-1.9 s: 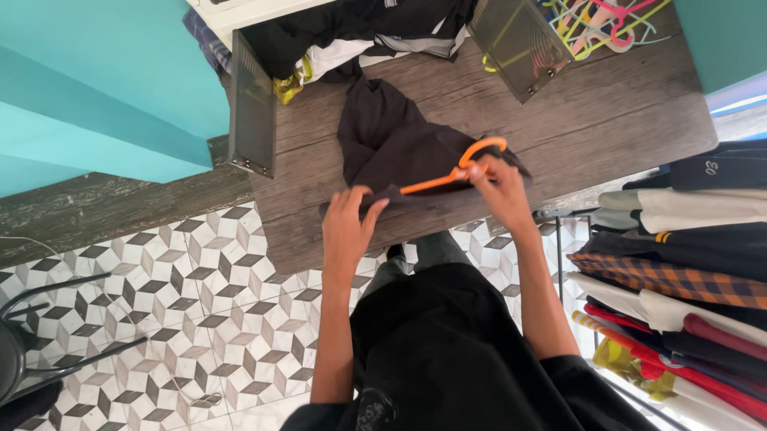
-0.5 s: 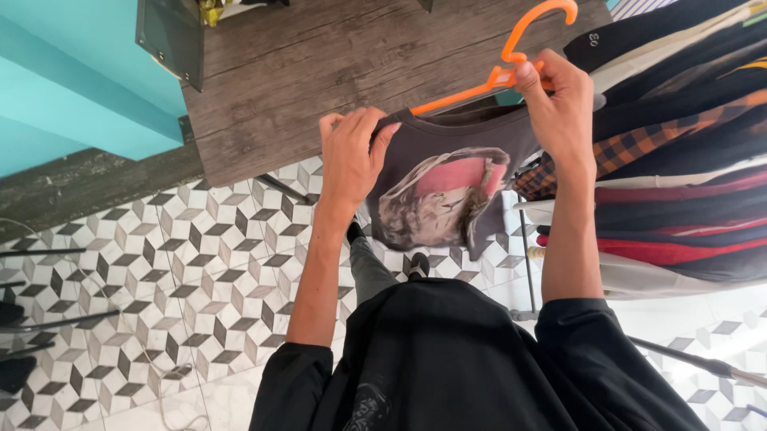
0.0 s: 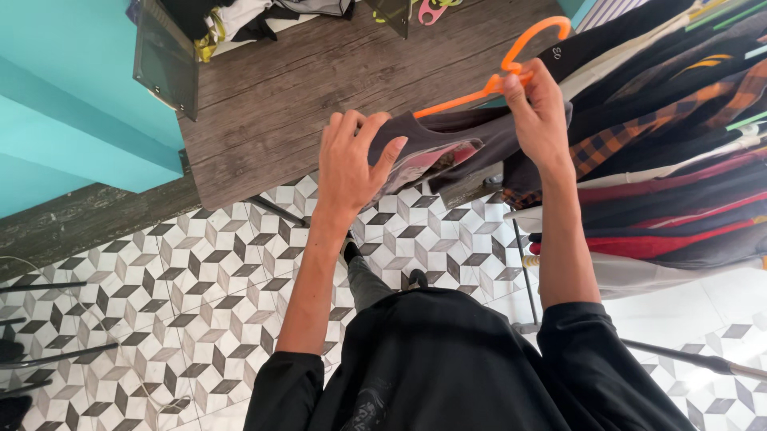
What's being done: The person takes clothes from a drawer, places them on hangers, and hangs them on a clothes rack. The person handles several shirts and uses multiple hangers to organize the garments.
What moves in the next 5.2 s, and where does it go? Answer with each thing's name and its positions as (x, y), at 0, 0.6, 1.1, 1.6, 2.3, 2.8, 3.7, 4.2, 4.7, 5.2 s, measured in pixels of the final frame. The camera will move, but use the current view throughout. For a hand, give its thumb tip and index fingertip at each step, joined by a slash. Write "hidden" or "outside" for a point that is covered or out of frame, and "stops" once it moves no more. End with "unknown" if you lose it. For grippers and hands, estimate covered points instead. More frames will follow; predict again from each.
orange plastic hanger: (501, 84) (497, 77) (555, 56) (469, 105) (434, 142) (486, 269) (732, 341) outside outside outside
dark grey T-shirt with pink print: (449, 150) (450, 166) (459, 162) (438, 171) (425, 202) (447, 271) (586, 333) (633, 294) (653, 260) (664, 258)
left hand: (406, 138)/(389, 123) (409, 126)/(396, 119) (344, 170)/(313, 173) (392, 146)/(381, 144) (368, 191)/(357, 190) (422, 297)/(419, 281) (476, 352)/(479, 342) (570, 331)/(568, 319) (579, 278)/(575, 272) (560, 250)/(558, 245)
right hand: (505, 76)/(508, 88) (498, 66)/(504, 70) (564, 47)/(562, 53) (492, 87)/(489, 81) (545, 136)/(552, 133) (473, 268)/(469, 263) (725, 343)/(731, 332) outside outside (639, 285)/(634, 272)

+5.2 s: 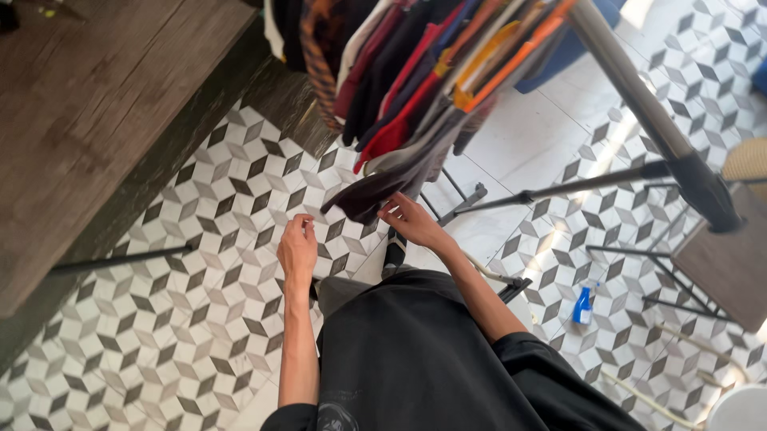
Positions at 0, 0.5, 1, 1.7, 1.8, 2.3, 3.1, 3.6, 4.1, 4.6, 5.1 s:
bright pink plastic hanger: outside outside outside outside outside outside outside outside (1, 131) (37, 155) (26, 140)
left hand: (311, 221)/(310, 216) (265, 255)/(267, 251) (164, 201)/(168, 198) outside outside (132, 11)/(133, 9) outside outside (48, 202)/(63, 200) (16, 207)/(15, 211) (4, 159)/outside
right hand: (384, 215)/(383, 200) (288, 223)/(288, 218) (192, 179)/(190, 179) (128, 8)/(128, 14) (131, 0)/(129, 5) outside outside outside (4, 83)/(12, 87) (76, 150)/(90, 156) outside

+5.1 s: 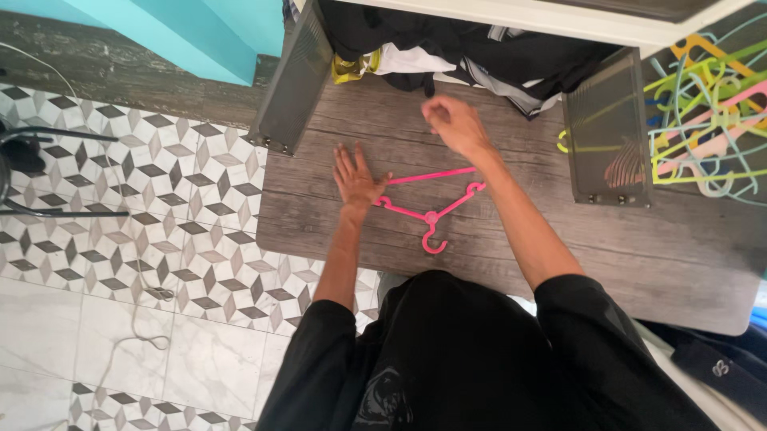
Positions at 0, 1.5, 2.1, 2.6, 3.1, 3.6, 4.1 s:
black T-shirt with colourful print: (401, 38) (388, 103) (349, 132) (317, 152) (320, 171) (335, 160) (347, 165)
yellow and white patterned garment: (389, 61) (402, 163) (442, 152) (414, 143) (431, 83) (386, 55) (386, 55)
left hand: (389, 175)/(354, 143) (367, 153)/(355, 136) (322, 165)/(308, 147) (280, 173)/(275, 167) (286, 173)/(295, 173) (301, 151)/(330, 156) (341, 138)/(340, 112)
right hand: (429, 115)/(427, 111) (375, 163)/(386, 138) (493, 132)/(486, 122) (396, 182)/(419, 144) (463, 54)/(470, 43) (373, 161)/(382, 149) (400, 188)/(397, 179)

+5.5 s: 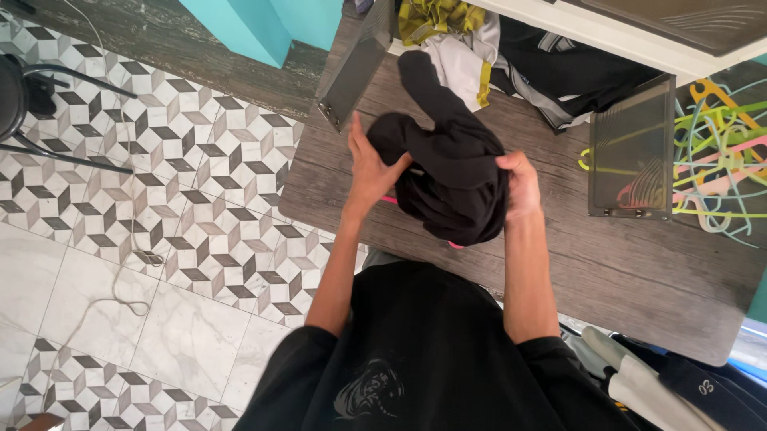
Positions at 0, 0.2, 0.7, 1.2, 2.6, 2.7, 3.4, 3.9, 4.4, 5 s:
bright pink plastic hanger: (449, 227) (449, 227) (449, 227) (449, 227) (471, 214) (477, 217) (465, 217) (475, 181) (470, 174) (488, 150)
black T-shirt with colourful print: (449, 168) (468, 168) (482, 105) (515, 113) (479, 122) (476, 120) (479, 131) (460, 139) (452, 144) (453, 149)
smoky translucent cabinet door: (356, 62) (356, 62) (356, 62) (356, 62) (356, 62) (356, 62) (379, 65) (419, 85) stops
left hand: (406, 150)/(358, 121) (415, 126)/(406, 120) (444, 96)/(450, 76) (440, 136)/(439, 117) (377, 150)/(371, 135) (377, 142)/(370, 134) (399, 140)/(393, 129) (433, 190)/(417, 195) (423, 189)/(409, 201) (417, 192)/(409, 197)
right hand: (505, 159)/(479, 152) (534, 131)/(506, 124) (510, 131)/(528, 76) (548, 99)/(570, 85) (469, 232)/(468, 223) (477, 228)/(481, 223) (490, 221)/(486, 228) (489, 187)/(490, 185) (485, 172)/(489, 165) (507, 143)/(519, 138)

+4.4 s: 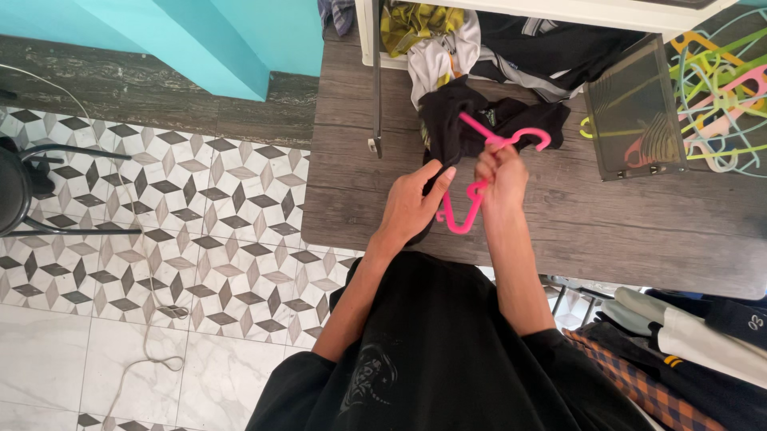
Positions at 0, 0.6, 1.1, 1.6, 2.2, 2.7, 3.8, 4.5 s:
bright pink plastic hanger: (485, 150) (496, 123) (502, 150) (554, 189) (600, 249) (585, 352) outside outside
black T-shirt with colourful print: (461, 126) (463, 130) (464, 144) (492, 179) (529, 223) (529, 276) (481, 361) (443, 364)
left hand: (452, 172)/(439, 189) (446, 177)/(438, 185) (433, 178)/(426, 188) (503, 239)/(493, 226) (537, 299)/(525, 282) (494, 337)/(483, 331) (381, 333)/(376, 318) (302, 361)/(309, 337)
right hand: (495, 145)/(498, 138) (508, 113)/(519, 106) (512, 137)/(521, 133) (532, 199)/(533, 196) (551, 238)/(562, 240) (540, 276)/(554, 285) (494, 360)/(518, 349) (602, 304)/(610, 302)

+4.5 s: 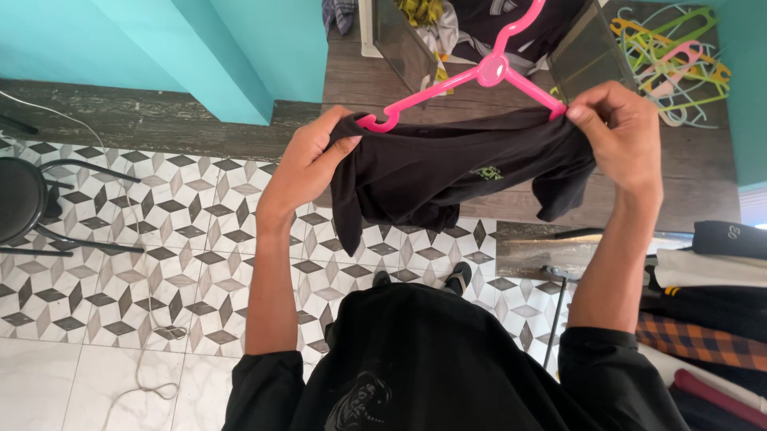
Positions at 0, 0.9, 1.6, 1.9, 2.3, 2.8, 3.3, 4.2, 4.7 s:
bright pink plastic hanger: (485, 79) (493, 142) (540, 220) (632, 241) (690, 258) (726, 297) outside (692, 304) (741, 388)
black T-shirt with colourful print: (461, 168) (460, 192) (487, 230) (555, 258) (627, 309) (641, 342) (652, 331) (627, 318) (661, 337)
left hand: (357, 136)/(361, 122) (374, 177)/(388, 157) (424, 213)/(421, 201) (517, 230)/(511, 217) (567, 249)/(555, 239) (582, 301)/(568, 267) (468, 263)/(467, 247) (612, 345)/(623, 314) (491, 346)/(504, 353)
right hand: (573, 108)/(579, 112) (611, 115)/(626, 107) (544, 205)/(559, 196) (643, 231)/(664, 225) outside (742, 290)/(735, 296) outside (688, 300)/(675, 299) (723, 389)/(709, 370)

